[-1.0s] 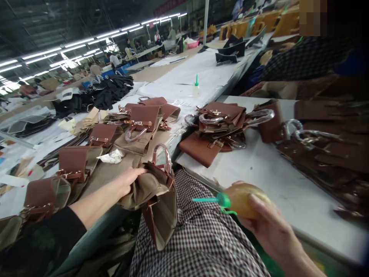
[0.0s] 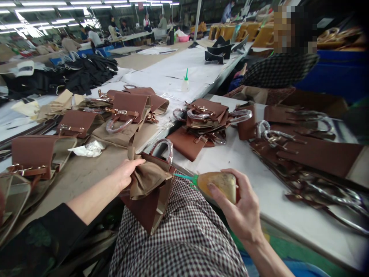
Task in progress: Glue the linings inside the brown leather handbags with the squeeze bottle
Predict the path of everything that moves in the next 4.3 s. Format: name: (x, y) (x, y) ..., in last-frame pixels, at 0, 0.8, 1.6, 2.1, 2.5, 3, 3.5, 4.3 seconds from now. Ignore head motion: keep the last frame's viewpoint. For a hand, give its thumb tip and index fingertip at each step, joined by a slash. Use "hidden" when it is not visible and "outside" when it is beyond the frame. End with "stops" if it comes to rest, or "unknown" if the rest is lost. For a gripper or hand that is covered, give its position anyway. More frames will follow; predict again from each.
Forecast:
amber glue squeeze bottle with green nozzle: (217, 185) (208, 189) (212, 191) (203, 198) (197, 209) (193, 214) (188, 222) (215, 208)
brown leather handbag: (150, 190) (150, 189) (150, 188) (151, 188) (151, 188) (151, 189) (151, 188) (133, 189)
left hand: (147, 160)/(145, 161) (147, 160)/(146, 160) (146, 159)/(145, 161) (148, 160)/(146, 160) (149, 159)/(145, 159) (147, 160)/(145, 160) (146, 160)/(145, 160) (118, 171)/(116, 165)
right hand: (209, 183)/(220, 173) (200, 188)/(209, 178) (205, 188)/(215, 178) (195, 197)/(204, 185) (190, 208)/(196, 197) (188, 213)/(193, 201) (183, 221)/(187, 209) (214, 200)/(211, 197)

